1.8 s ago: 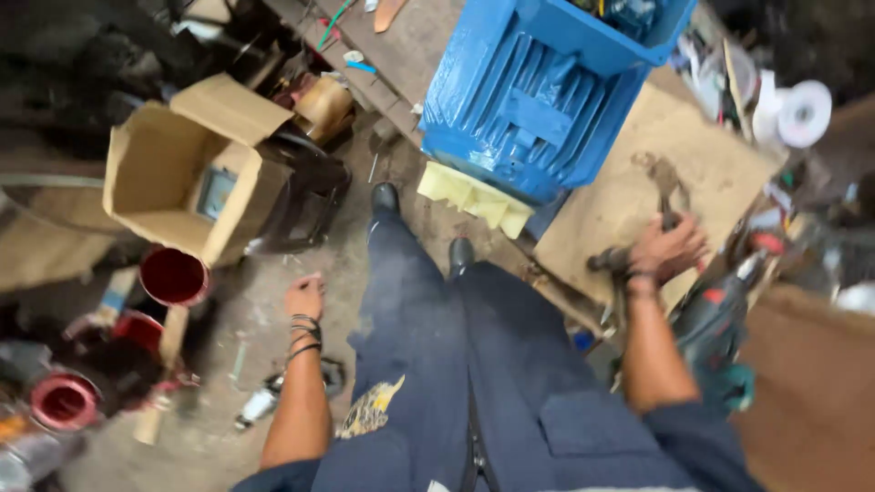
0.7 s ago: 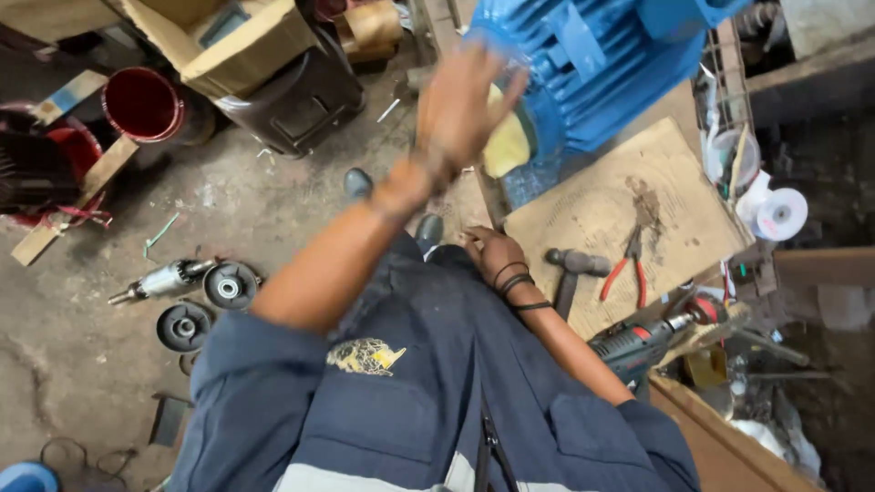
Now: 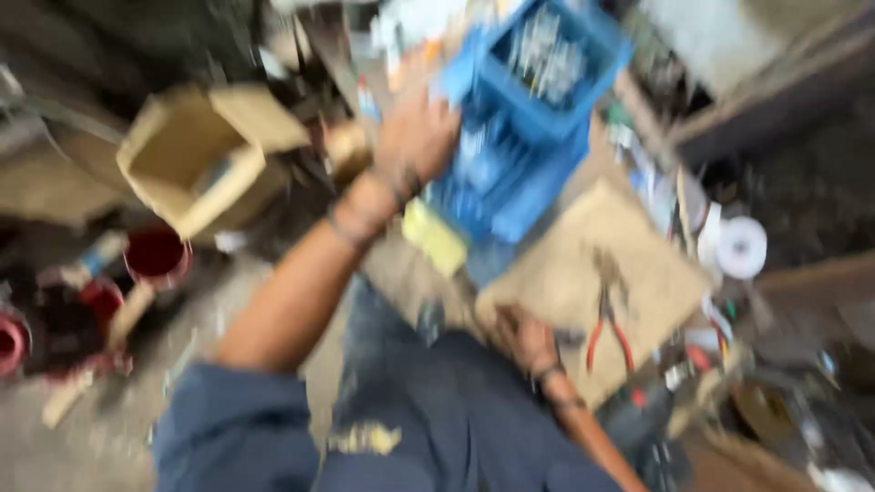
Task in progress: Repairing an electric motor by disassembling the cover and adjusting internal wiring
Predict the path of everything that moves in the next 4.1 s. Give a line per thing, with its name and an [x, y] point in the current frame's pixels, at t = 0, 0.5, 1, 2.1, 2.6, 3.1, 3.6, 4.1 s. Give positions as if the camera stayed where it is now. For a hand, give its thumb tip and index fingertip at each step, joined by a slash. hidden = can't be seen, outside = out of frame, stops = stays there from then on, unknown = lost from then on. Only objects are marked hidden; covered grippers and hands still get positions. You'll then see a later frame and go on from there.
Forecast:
silver metal nameplate: hidden [457, 157] [464, 163] [469, 175] stops
small blue and white glue tube: hidden hidden [467, 199] [568, 265] [573, 270] [570, 271] [550, 282] [473, 305]
left hand: [456, 110]/[450, 81] [455, 167]/[435, 163] [466, 218]/[453, 216] [454, 145]/[443, 142] [453, 176]/[451, 165] [465, 208]/[459, 203] [474, 275]/[469, 271] [467, 317]/[450, 313]
right hand: [499, 323]/[502, 310] [503, 310]/[503, 298] [517, 275]/[513, 274] [575, 256]/[565, 258] [581, 256]/[572, 258] [580, 256]/[571, 257] [552, 275]/[546, 271] [463, 310]/[476, 277]

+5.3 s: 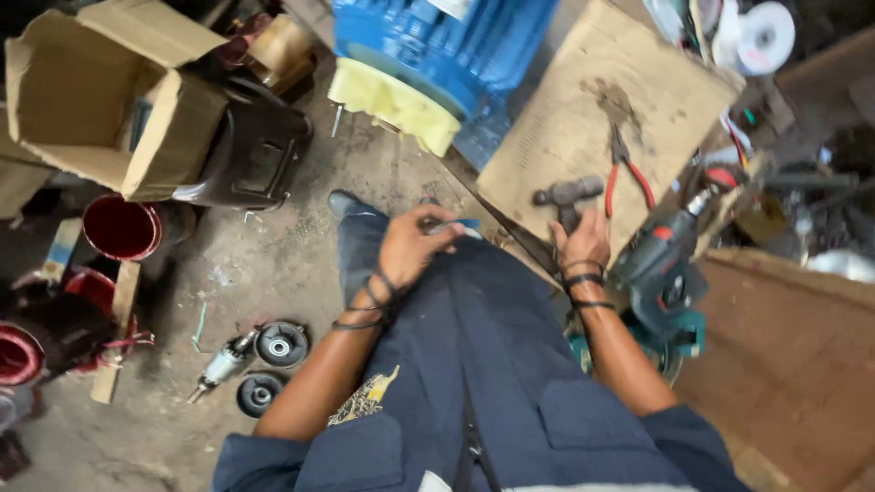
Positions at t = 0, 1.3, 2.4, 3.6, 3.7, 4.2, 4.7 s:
ball-peen hammer: [569, 213] outside [694, 170] [668, 109] [654, 79] [590, 6] [617, 3]
small blue and white glue tube: [462, 227] [485, 209] [581, 176] stops
left hand: [461, 231]/[452, 218] [472, 205]/[473, 196] [568, 201]/[574, 183] [479, 60]/outside [450, 31]/outside [434, 30]/outside [449, 4]/outside
right hand: [552, 226]/[581, 214] outside [691, 131]/[685, 138] [652, 91]/[653, 60] [632, 88]/[637, 52] [546, 7]/outside [575, 9]/outside

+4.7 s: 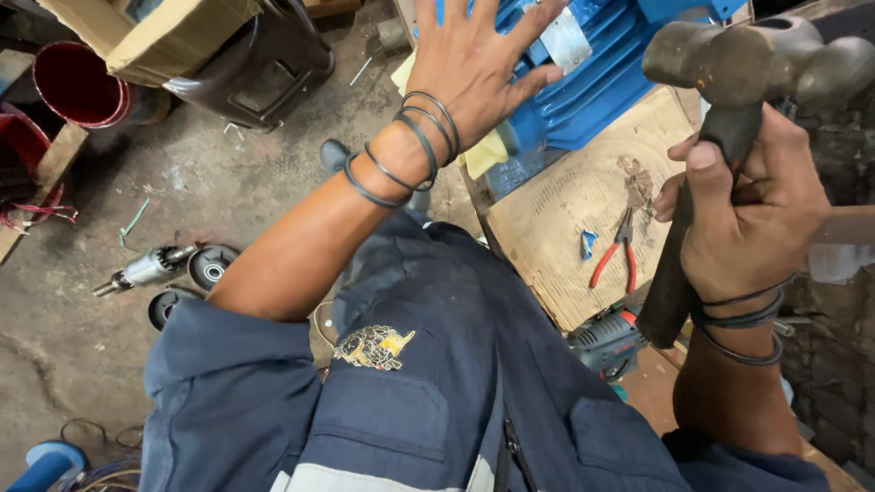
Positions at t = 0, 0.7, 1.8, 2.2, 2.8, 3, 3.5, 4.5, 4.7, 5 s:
ball-peen hammer: [725, 144] [676, 108] [632, 67] [764, 199] [780, 217] [710, 214] [598, 258] [593, 252] stops
left hand: [567, 59]/outside [529, 62]/[519, 10] [507, 70]/outside [394, 76]/[372, 50] [515, 82]/[508, 17] [535, 65]/outside [531, 58]/[531, 4] [572, 142]/[575, 59] [578, 101]/[575, 17] [589, 119]/[587, 52]
right hand: [699, 143]/[727, 102] [653, 90]/[687, 40] [607, 71]/[627, 16] [743, 36]/outside outside/[817, 130] [697, 204]/[716, 184] [606, 241]/[594, 247] [609, 231]/[599, 244] stops

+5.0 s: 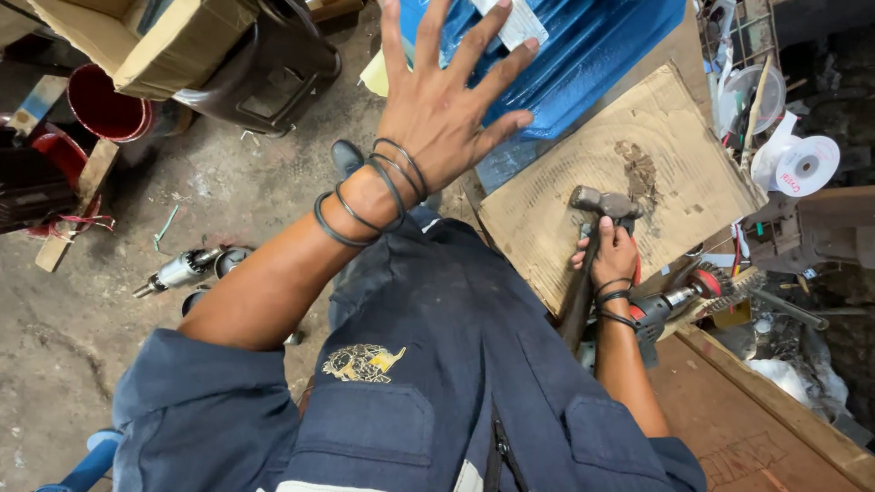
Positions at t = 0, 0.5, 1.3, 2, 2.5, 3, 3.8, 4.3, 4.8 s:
ball-peen hammer: [595, 243] [593, 243] [593, 240] [593, 237] [556, 260] [556, 260] hidden hidden hidden
small blue and white glue tube: hidden hidden hidden hidden [323, 234] [89, 372] outside outside outside
left hand: [541, 111]/[537, 40] [525, 83]/outside [538, 87]/[526, 7] [256, 142]/[250, 138] [252, 299]/[255, 303] [121, 361]/[131, 349] outside outside outside
right hand: [610, 221]/[600, 235] [609, 221]/[598, 235] [608, 218]/[597, 230] [605, 207]/[597, 225] [363, 226]/[366, 219] [128, 349]/[142, 335] outside outside outside

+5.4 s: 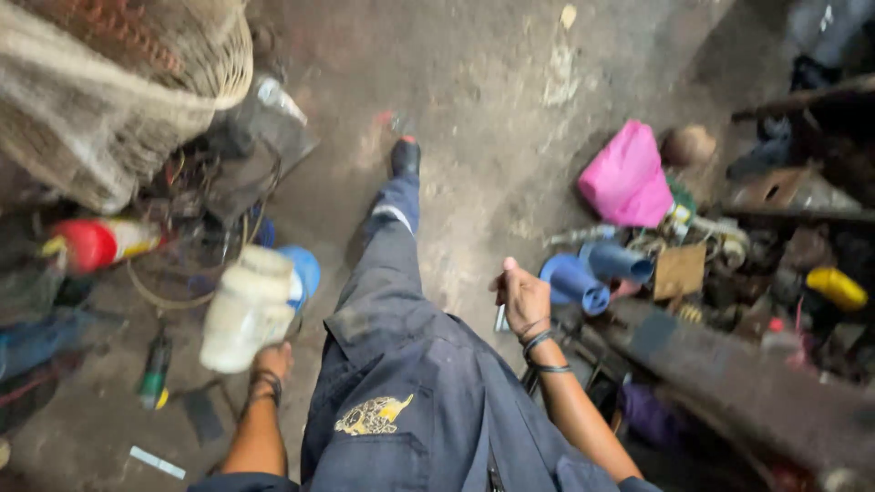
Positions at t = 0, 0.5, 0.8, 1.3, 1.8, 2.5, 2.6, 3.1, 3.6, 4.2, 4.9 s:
small blue and white glue tube: [500, 317] hidden hidden hidden hidden hidden hidden hidden outside hidden hidden
left hand: [292, 341]/[288, 364] [360, 12]/[361, 16] outside outside outside outside outside outside outside outside outside
right hand: [509, 262]/[492, 291] [584, 203]/[586, 210] [588, 124]/[592, 128] outside outside outside outside outside outside outside outside

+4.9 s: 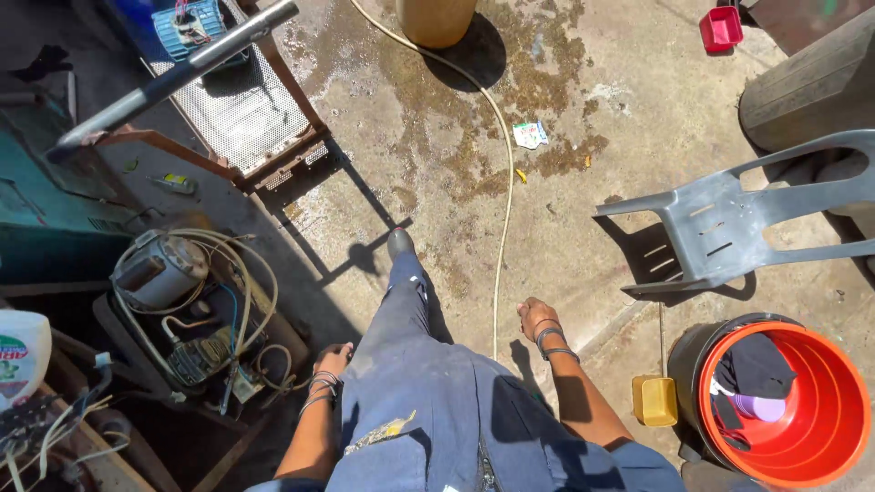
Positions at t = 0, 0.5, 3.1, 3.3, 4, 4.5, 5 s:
left hand: [353, 343]/[350, 351] outside unknown
right hand: [521, 306]/[523, 316] [519, 221]/[518, 212] outside outside outside outside outside

